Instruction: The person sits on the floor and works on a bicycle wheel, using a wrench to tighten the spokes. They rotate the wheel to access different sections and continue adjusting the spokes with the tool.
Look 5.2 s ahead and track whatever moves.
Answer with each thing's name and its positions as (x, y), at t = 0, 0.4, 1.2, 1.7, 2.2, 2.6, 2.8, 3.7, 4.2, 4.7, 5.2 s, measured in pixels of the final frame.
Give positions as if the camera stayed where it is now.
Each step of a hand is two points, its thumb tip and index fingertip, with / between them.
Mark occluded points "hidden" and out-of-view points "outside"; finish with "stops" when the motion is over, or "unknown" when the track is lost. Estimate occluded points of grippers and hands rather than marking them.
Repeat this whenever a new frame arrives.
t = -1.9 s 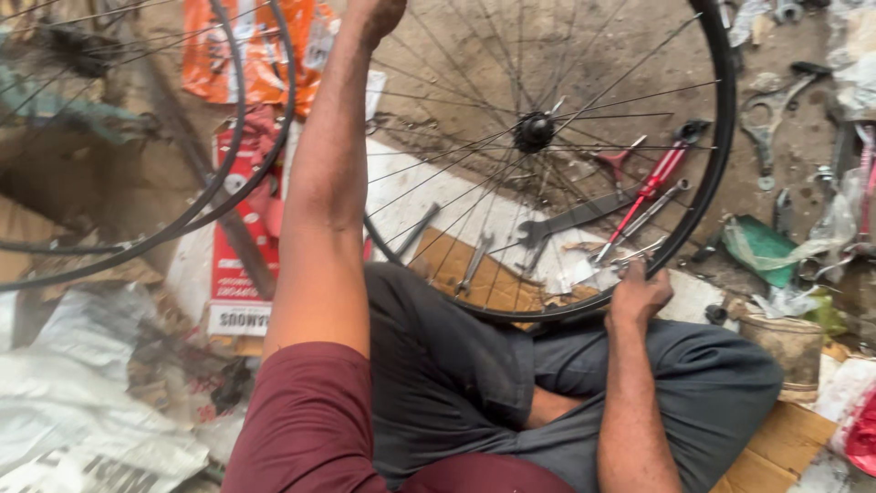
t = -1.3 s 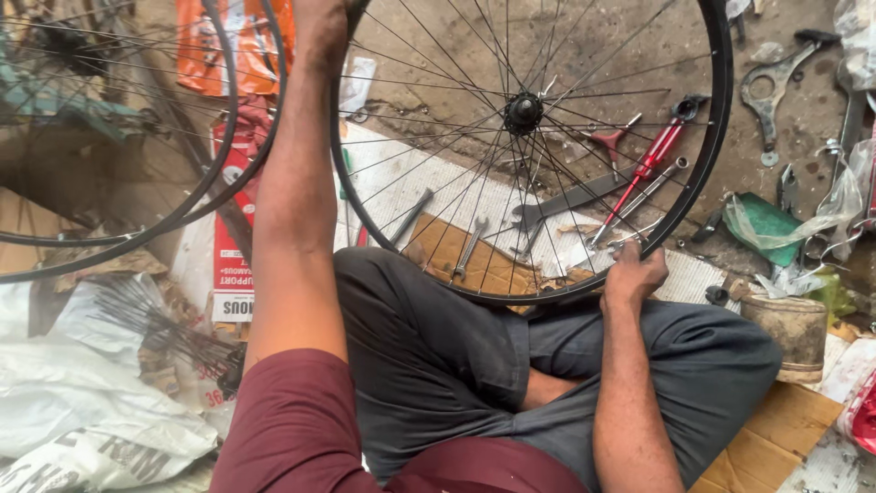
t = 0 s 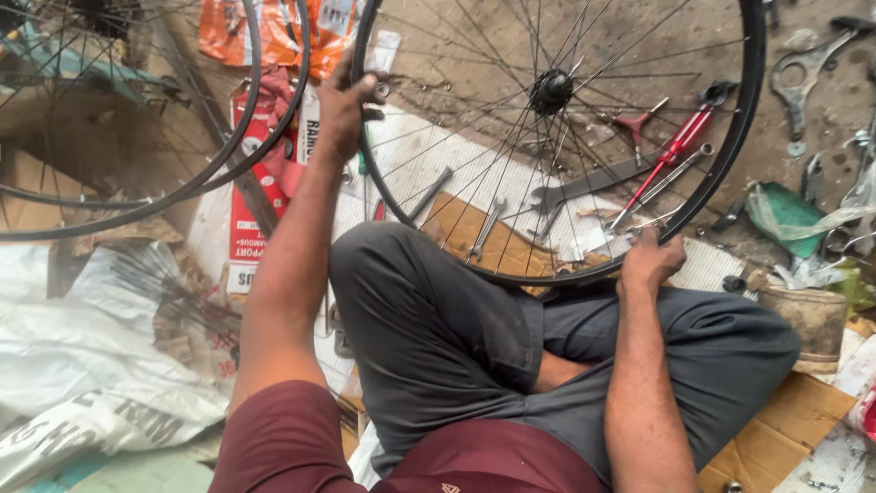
black spoked bicycle wheel: (553, 92) (557, 87) (557, 93) (560, 90) (561, 89) (541, 99) (539, 90) (547, 85) (553, 92) (558, 102) (528, 133)
left hand: (373, 79)/(364, 52) (379, 151)/(346, 100) (351, 115)/(359, 100) (356, 106)/(357, 102) (360, 97)/(358, 95) (595, 198)/(600, 184) (595, 216)/(600, 204) (554, 112)/(556, 107) (567, 158)/(569, 161) (572, 245)/(560, 247) (593, 225)/(579, 214)
right hand: (649, 230)/(651, 226) (650, 228)/(654, 223) (648, 227)/(652, 225) (652, 230)/(654, 226) (653, 220)/(652, 227) (690, 218)/(693, 221) (698, 238)/(708, 226) (710, 223)/(715, 217) (725, 224)/(725, 220) (729, 224)/(723, 219) (589, 275)/(595, 269)

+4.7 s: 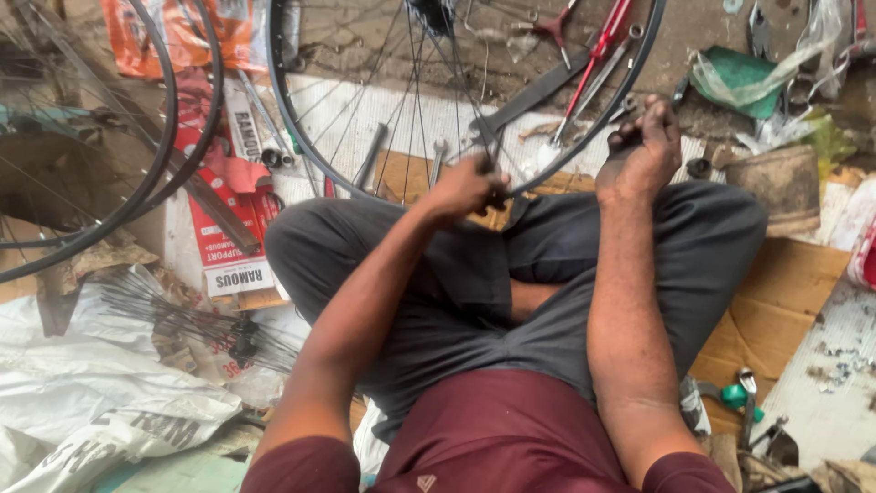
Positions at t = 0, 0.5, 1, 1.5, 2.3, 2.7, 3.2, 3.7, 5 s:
black spoked bicycle wheel: (452, 27) (431, 68) (425, 79) (426, 70) (429, 28) (430, 13) (432, 4) (428, 13) (425, 38)
left hand: (509, 171)/(501, 177) (519, 144)/(506, 137) (519, 145)/(506, 141) (511, 158)/(501, 143) (526, 163)/(520, 161) (534, 156)/(521, 159) (534, 156)/(519, 162) (533, 148)/(516, 151) (523, 132)/(518, 134)
right hand: (660, 106)/(653, 102) (532, 197)/(535, 188) (517, 187)/(523, 185) (520, 180)/(531, 172) (534, 175)/(537, 167) (535, 174)/(538, 166) (534, 174)/(538, 165) (537, 172)/(538, 164) (599, 150)/(603, 135)

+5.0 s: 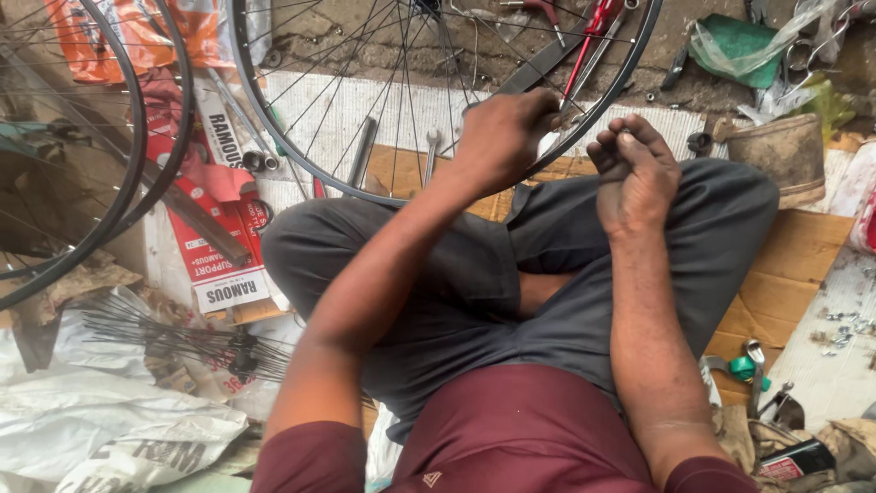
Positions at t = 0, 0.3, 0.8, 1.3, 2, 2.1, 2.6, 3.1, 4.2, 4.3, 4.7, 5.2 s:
black spoked bicycle wheel: (435, 25) (436, 22) (433, 21) (438, 17) (443, 19) (437, 14) (440, 13) (445, 5) (439, 3) outside outside outside
left hand: (545, 120)/(538, 122) (554, 126)/(542, 118) (553, 128)/(544, 133) (549, 127)/(542, 137) (548, 130)/(535, 137) (552, 129)/(534, 138) (551, 131)/(540, 138) (550, 134)/(542, 138) (552, 133)/(532, 146) (544, 142)/(524, 151) (474, 131)/(455, 128) (446, 20)/(442, 31)
right hand: (624, 134)/(629, 118) (606, 136)/(611, 121) (558, 152)/(565, 149) (553, 149)/(564, 144) (548, 155)/(556, 145) (548, 154)/(555, 145) (551, 157)/(555, 147) (553, 158)/(557, 148) (551, 160)/(555, 153) (556, 157)/(563, 151) outside outside

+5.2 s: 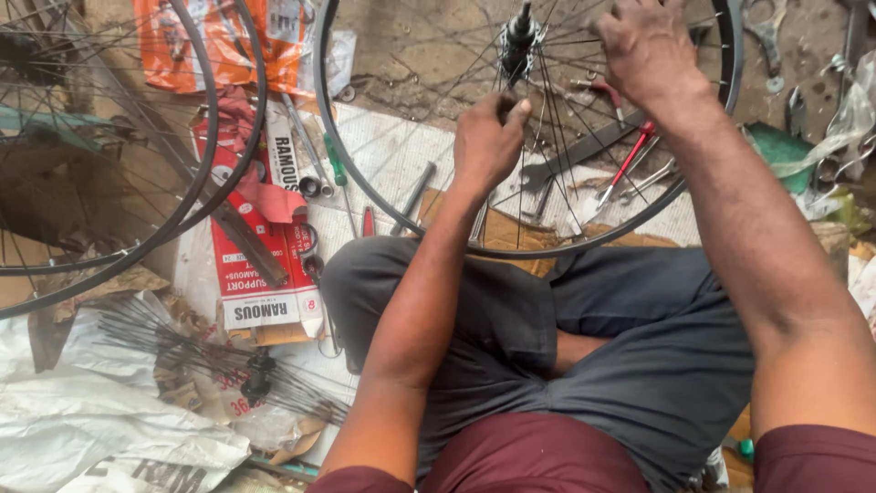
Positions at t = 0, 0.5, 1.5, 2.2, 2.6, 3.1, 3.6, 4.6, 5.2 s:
black spoked bicycle wheel: (520, 55) (512, 57) (508, 50) (543, 65) (534, 74) (542, 95) (524, 89) (514, 100) (507, 122)
handful of small silver spoke nipples: hidden hidden hidden hidden hidden (865, 416) (859, 432) hidden (629, 250)
left hand: (529, 100)/(518, 104) (525, 115)/(511, 110) (521, 116)/(514, 115) (560, 148)/(546, 129) (573, 201)/(558, 199) (583, 198)/(571, 196) (581, 207)/(570, 194) (585, 197)/(570, 185) (595, 190)/(581, 182)
right hand: (617, 38)/(604, 35) (541, 105)/(549, 108) (614, 124)/(613, 119) (656, 277)/(670, 264) (870, 410)/outside (845, 392)/outside (865, 409)/(862, 400) (834, 287)/(824, 282) (599, 236)/(614, 231)

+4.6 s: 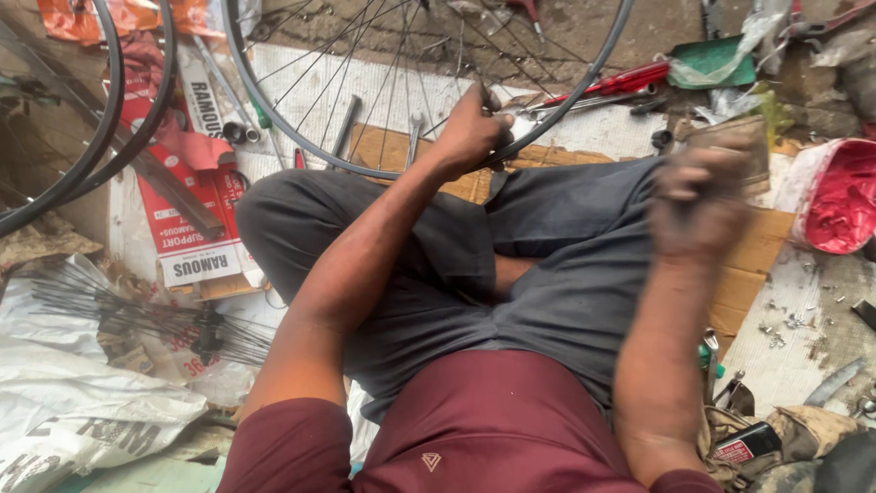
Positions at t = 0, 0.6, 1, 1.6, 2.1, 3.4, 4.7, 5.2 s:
black spoked bicycle wheel: (427, 21) (428, 48) (427, 52) (427, 54) (428, 55) (434, 31) (425, 18) (433, 16)
handful of small silver spoke nipples: hidden (560, 164) (552, 167) (551, 167) (552, 165) (560, 155) (581, 141) hidden
left hand: (511, 114)/(497, 106) (520, 107)/(508, 102) (523, 108)/(510, 103) (522, 109)/(508, 104) (522, 108)/(507, 103) (528, 133)/(519, 136) (506, 134)/(493, 146) (499, 140)/(478, 151)
right hand: (748, 166)/(738, 162) (531, 155)/(544, 147) (522, 153)/(534, 152) (523, 155)/(539, 156) (527, 151)/(540, 152) (527, 150)/(537, 143) (597, 116)/(597, 114) (561, 124)/(564, 120)

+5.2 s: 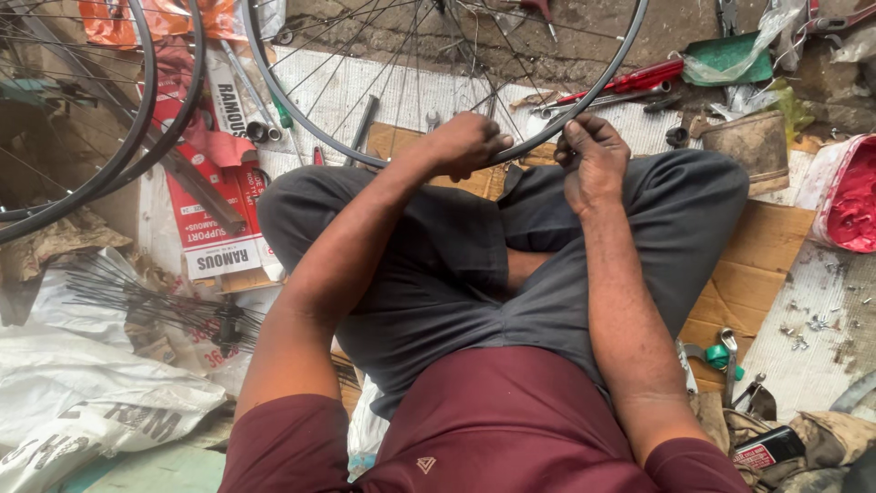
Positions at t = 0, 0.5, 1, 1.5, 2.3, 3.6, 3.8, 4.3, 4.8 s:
handful of small silver spoke nipples: hidden hidden hidden (580, 141) hidden hidden hidden hidden (621, 119)
left hand: (509, 140)/(489, 152) (500, 131)/(494, 129) (537, 107)/(531, 107) (544, 110)/(538, 120) (540, 107)/(537, 119) (543, 115)/(535, 122) (546, 114)/(531, 124) (538, 114)/(532, 127) (527, 122)/(511, 140)
right hand: (571, 124)/(575, 120) (556, 129)/(562, 123) (549, 142)/(557, 136) (546, 135)/(557, 130) (541, 132)/(558, 122) (541, 137)/(550, 129) (539, 138)/(547, 129) (577, 124)/(586, 114) (639, 104)/(637, 84)

